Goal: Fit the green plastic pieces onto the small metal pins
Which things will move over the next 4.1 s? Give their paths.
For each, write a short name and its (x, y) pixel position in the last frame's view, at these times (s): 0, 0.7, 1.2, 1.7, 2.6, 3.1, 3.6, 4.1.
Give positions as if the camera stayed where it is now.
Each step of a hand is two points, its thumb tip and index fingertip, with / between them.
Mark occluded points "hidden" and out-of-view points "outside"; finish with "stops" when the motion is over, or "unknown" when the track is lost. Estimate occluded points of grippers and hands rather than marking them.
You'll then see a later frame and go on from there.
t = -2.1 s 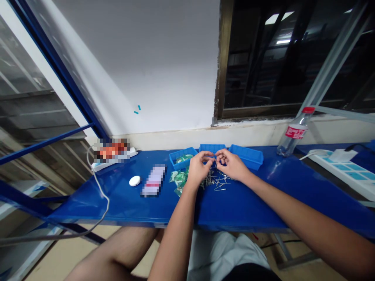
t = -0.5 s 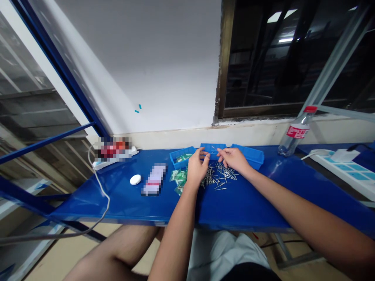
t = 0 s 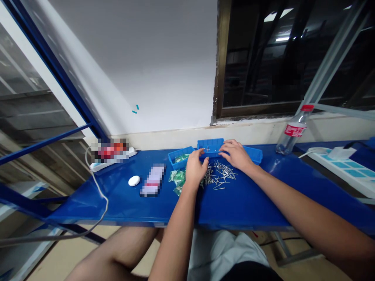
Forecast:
left hand: (208, 158)/(206, 150) (193, 148)/(187, 141) (196, 149)/(191, 139) (199, 150)/(195, 140) unknown
right hand: (220, 153)/(218, 153) (218, 157)/(216, 145) (217, 155)/(217, 156) (218, 157)/(220, 159) (222, 157)/(218, 146) (220, 148)/(217, 146) (220, 153)/(214, 144) (212, 170)/(205, 163)

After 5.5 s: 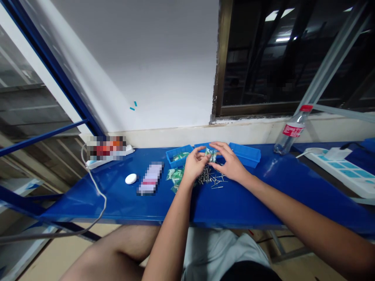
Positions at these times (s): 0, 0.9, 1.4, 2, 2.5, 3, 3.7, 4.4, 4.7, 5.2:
small green plastic packet: (210, 155) (214, 156) (209, 155) (209, 155) (194, 148) hidden hidden hidden hidden hidden
left hand: (212, 156)/(207, 148) (216, 162)/(215, 153) (212, 156)/(209, 149) (208, 150)/(212, 152) (193, 153)/(194, 144) (191, 154)/(192, 153) (206, 157)/(209, 158) (207, 156)/(210, 154) (206, 158)/(210, 154) (209, 160)/(213, 154)
right hand: (212, 162)/(209, 145) (215, 155)/(218, 152) (216, 152)/(216, 149) (214, 157)/(213, 155) (211, 160)/(210, 160) (207, 170)/(202, 171) (207, 170)/(205, 171) (211, 170)/(208, 173) (213, 160)/(210, 161) (213, 159)/(213, 158)

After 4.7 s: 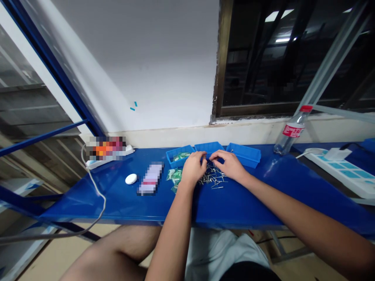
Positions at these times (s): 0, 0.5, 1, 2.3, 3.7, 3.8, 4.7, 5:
left hand: (206, 158)/(210, 154) (209, 160)/(213, 154) (213, 158)/(215, 160) (210, 160)/(213, 156) (213, 164)/(216, 164) (212, 162)/(215, 161) (211, 160)/(212, 151) (214, 159)/(215, 158)
right hand: (213, 161)/(210, 161) (213, 159)/(213, 158) (215, 159)/(212, 157) (213, 159)/(213, 157) (222, 152)/(220, 151) (219, 154)/(217, 153) (215, 161)/(213, 157) (216, 160)/(213, 158)

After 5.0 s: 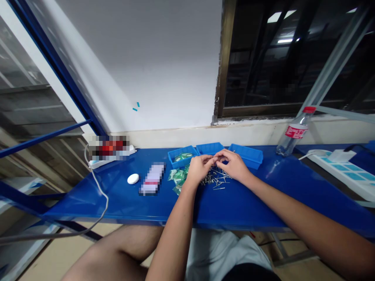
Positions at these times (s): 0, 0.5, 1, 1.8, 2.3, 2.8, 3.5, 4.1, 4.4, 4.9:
left hand: (216, 159)/(217, 159) (212, 162)/(215, 156) (215, 160)/(216, 160) (213, 160)/(214, 156) (214, 169)/(214, 165) (210, 164)/(215, 163) (217, 159)/(215, 154) (213, 157)/(210, 148) stops
right hand: (218, 161)/(214, 159) (215, 161)/(215, 158) (216, 161)/(214, 160) (218, 160)/(216, 158) (231, 153)/(230, 154) (222, 156)/(220, 156) (215, 161)/(217, 156) (214, 158)/(214, 159) (214, 161)/(213, 161) (215, 158)/(213, 160)

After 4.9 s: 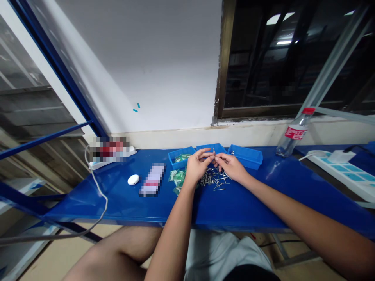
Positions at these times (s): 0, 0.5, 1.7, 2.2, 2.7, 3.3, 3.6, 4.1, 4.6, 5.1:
small metal pin: (214, 156) (220, 146) hidden hidden hidden hidden hidden hidden hidden hidden
small metal pin: hidden hidden (210, 157) (213, 156) (210, 153) (214, 156) (213, 158) (214, 160) (213, 158) (218, 158)
left hand: (215, 158)/(212, 150) (203, 152)/(203, 150) (207, 156)/(209, 155) (213, 157)/(215, 156) (207, 153)/(211, 152) (215, 159)/(216, 153) (212, 160)/(211, 148) (213, 166)/(214, 149) (212, 156)/(205, 145) (218, 160)/(214, 151)
right hand: (215, 158)/(213, 161) (219, 151)/(216, 154) (215, 163)/(211, 158) (215, 158)/(215, 157) (214, 157)/(210, 147) (216, 158)/(214, 157) (216, 161)/(213, 159) (216, 162)/(215, 162) stops

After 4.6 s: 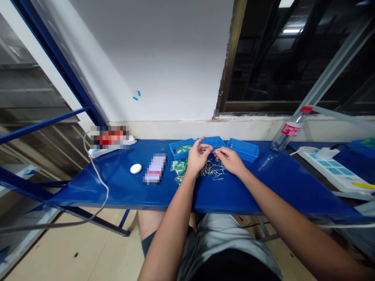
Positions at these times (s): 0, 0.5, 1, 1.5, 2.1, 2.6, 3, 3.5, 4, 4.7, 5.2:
small metal pin: (213, 151) (218, 151) (216, 142) hidden hidden hidden hidden hidden hidden hidden hidden
left hand: (213, 149)/(206, 137) (218, 152)/(214, 143) (203, 143)/(203, 142) (200, 142)/(202, 142) (212, 151)/(213, 148) (212, 153)/(212, 147) (215, 152)/(215, 152) (211, 154)/(213, 151) (209, 156)/(213, 150) (211, 154)/(213, 151) (211, 153)/(213, 153)
right hand: (216, 152)/(213, 154) (216, 153)/(214, 155) (217, 146)/(214, 150) (209, 158)/(204, 158) (214, 153)/(214, 151) (215, 154)/(214, 152) (216, 153)/(214, 150) (215, 152)/(213, 151) (213, 155)/(214, 152) stops

